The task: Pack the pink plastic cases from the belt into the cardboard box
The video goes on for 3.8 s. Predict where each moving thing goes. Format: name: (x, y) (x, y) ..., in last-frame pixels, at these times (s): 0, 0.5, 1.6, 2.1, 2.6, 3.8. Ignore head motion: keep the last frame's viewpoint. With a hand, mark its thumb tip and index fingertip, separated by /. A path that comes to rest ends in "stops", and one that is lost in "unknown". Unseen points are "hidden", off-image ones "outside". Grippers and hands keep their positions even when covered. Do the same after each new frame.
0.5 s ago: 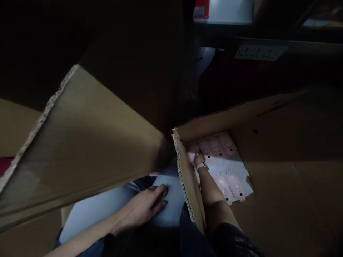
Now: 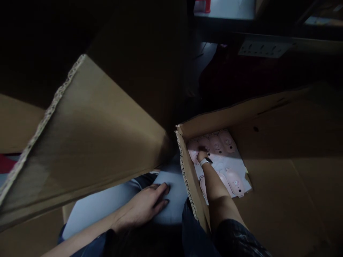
left hand: (166, 200)/(166, 197) (164, 190)/(164, 187) (173, 188)/(177, 187) unknown
right hand: (200, 156)/(198, 155) (238, 153)/(235, 152) (172, 164)/(163, 143) unknown

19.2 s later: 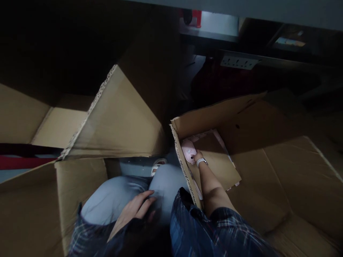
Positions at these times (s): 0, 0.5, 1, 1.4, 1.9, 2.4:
pink plastic case: (189, 151) (192, 157) hidden hidden hidden hidden
left hand: (149, 207)/(155, 199) (136, 211)/(145, 195) unknown
right hand: (192, 156)/(195, 152) (196, 156)/(197, 151) (211, 154)/(204, 140) outside unknown

